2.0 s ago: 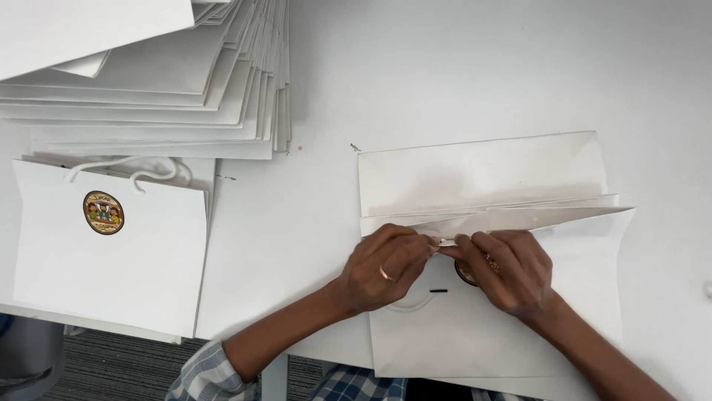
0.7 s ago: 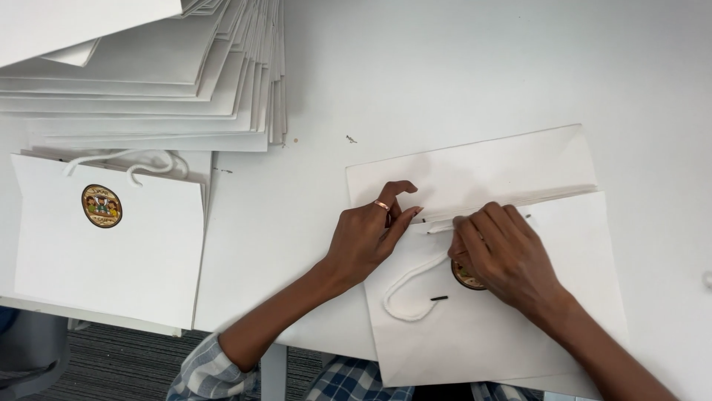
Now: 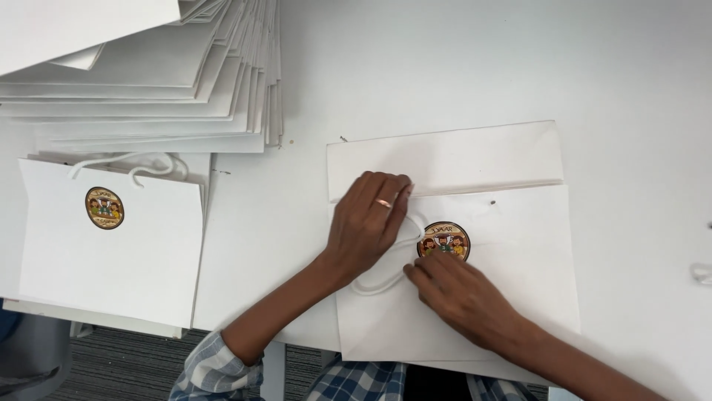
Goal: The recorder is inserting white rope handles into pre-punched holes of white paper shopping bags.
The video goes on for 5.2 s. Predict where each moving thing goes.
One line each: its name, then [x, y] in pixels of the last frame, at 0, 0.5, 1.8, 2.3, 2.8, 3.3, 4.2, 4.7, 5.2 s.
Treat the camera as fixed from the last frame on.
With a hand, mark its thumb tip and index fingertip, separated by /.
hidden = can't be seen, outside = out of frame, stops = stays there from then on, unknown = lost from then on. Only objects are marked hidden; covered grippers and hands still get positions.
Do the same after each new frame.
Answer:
white paper bag with round logo: [451, 245] [456, 250] [442, 249] [432, 259] [426, 268] [422, 276] [421, 276] [424, 269] [426, 266]
white rope handle with black tips: [363, 286] [432, 279] [422, 285] [417, 294] [419, 301] [414, 309] [414, 308] [419, 299] [429, 294]
left hand: [404, 190]/[404, 179] [474, 213]/[500, 179] [484, 226]/[507, 198] [482, 214]/[488, 217] [469, 237]/[473, 239] [453, 257]/[464, 258] [428, 251]/[464, 253] [439, 241]/[458, 250] [458, 226]/[451, 233]
right hand: [432, 288]/[418, 266] [511, 224]/[527, 213] [493, 234]/[506, 210] [487, 243]/[494, 222] [484, 256]/[488, 237] [481, 269]/[484, 248] [497, 255]/[493, 248] [502, 252]/[494, 246] [474, 259]/[494, 245]

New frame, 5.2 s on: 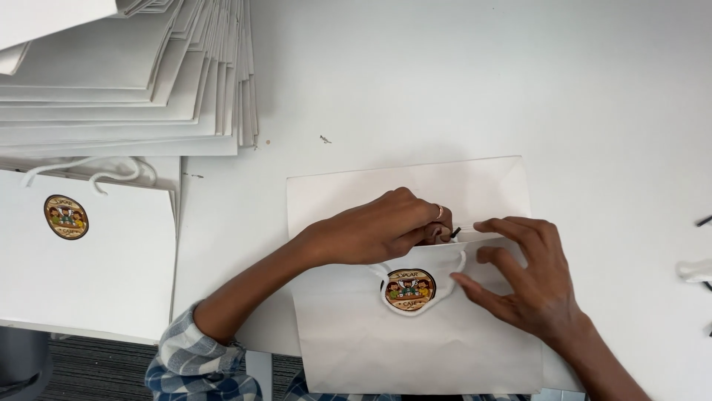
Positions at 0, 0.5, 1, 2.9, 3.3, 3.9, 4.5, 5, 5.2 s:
white paper bag with round logo: [412, 278] [417, 277] [421, 274] [428, 269] [429, 272] [442, 261] [440, 271] [437, 267] [439, 265]
white rope handle with black tips: [414, 313] [444, 310] stops
white rope handle with black tips: hidden hidden hidden hidden hidden hidden [516, 193] [505, 198] [497, 199]
left hand: [444, 236]/[437, 241] [433, 241]/[434, 235] [361, 222]/[363, 212] [363, 262]/[355, 207] [365, 266]/[358, 223] [365, 260]/[379, 243] [371, 261]/[389, 256] [376, 256]/[376, 245] [377, 253]/[373, 253]
right hand: [462, 267]/[483, 253] [491, 291]/[497, 285] [423, 294]/[416, 254] unknown

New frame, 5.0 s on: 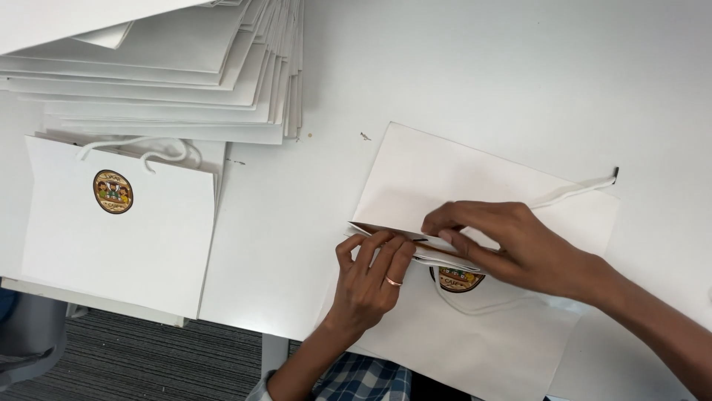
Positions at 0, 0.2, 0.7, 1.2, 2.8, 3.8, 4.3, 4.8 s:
white paper bag with round logo: [469, 267] [470, 266] [469, 266] [471, 265] [456, 244] [446, 241] [434, 256] [429, 253]
white rope handle with black tips: [545, 202] [535, 203] [533, 203] [537, 206] hidden [482, 213] [504, 186] [483, 194]
left hand: [405, 254]/[407, 243] [406, 251]/[403, 251] [408, 255]/[406, 253] [412, 258]/[410, 255] [377, 238]/[382, 240] [457, 269]/[472, 249] [459, 275]/[470, 251] [463, 279]/[469, 263]
right hand: [443, 241]/[428, 229] [436, 255]/[423, 241] [444, 243]/[434, 231] [444, 232]/[441, 222] unknown

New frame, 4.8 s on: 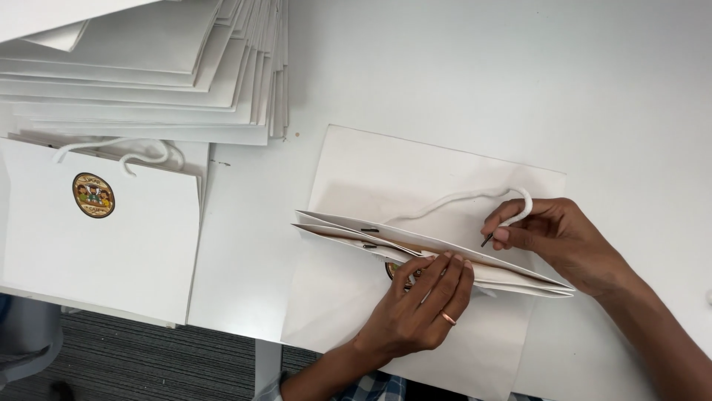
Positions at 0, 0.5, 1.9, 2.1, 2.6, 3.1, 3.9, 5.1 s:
white paper bag with round logo: [425, 258] [424, 259] [423, 260] [424, 260] [432, 259] [441, 262] [439, 264] [445, 263]
white rope handle with black tips: [487, 293] [487, 293] [487, 293] [487, 293] [487, 293] [487, 293] [502, 188] [518, 152]
white rope handle with black tips: [481, 195] [469, 194] [455, 204] [471, 203] [673, 171] [472, 151] [472, 151] [489, 147]
left hand: [460, 286]/[466, 269] [461, 285]/[464, 268] [458, 282]/[464, 264] [460, 283]/[464, 264] [450, 282]/[463, 260] [380, 247]/[405, 201] stops
right hand: [497, 237]/[489, 234] [489, 251]/[480, 250] [499, 260]/[486, 242] [532, 231]/[523, 223] [694, 209]/[691, 219] [559, 213]/[577, 192] [514, 218]/[513, 198] [513, 162]/[505, 155]

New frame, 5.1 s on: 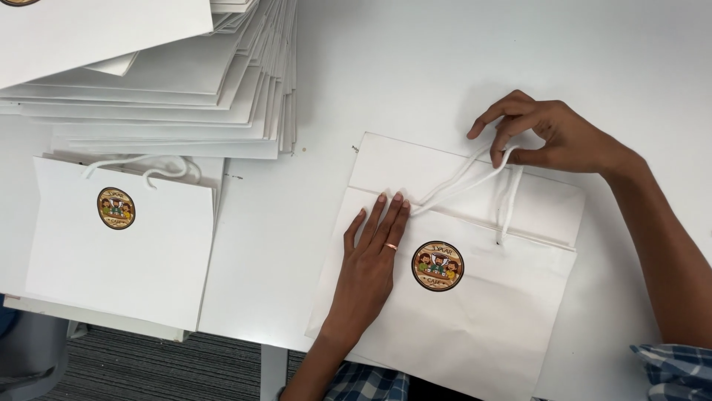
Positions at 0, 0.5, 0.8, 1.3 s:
white rope handle with black tips: [506, 156] [492, 145] [487, 140] [488, 150]
white rope handle with black tips: [481, 154] [473, 146] [471, 137] [484, 141]
left hand: [381, 245]/[404, 204] [383, 244]/[404, 202] [383, 244]/[404, 202] [280, 275]/[280, 273]
right hand: [503, 166]/[494, 159] [500, 162]/[482, 151] [495, 150]/[477, 142] [609, 256]/[623, 247]

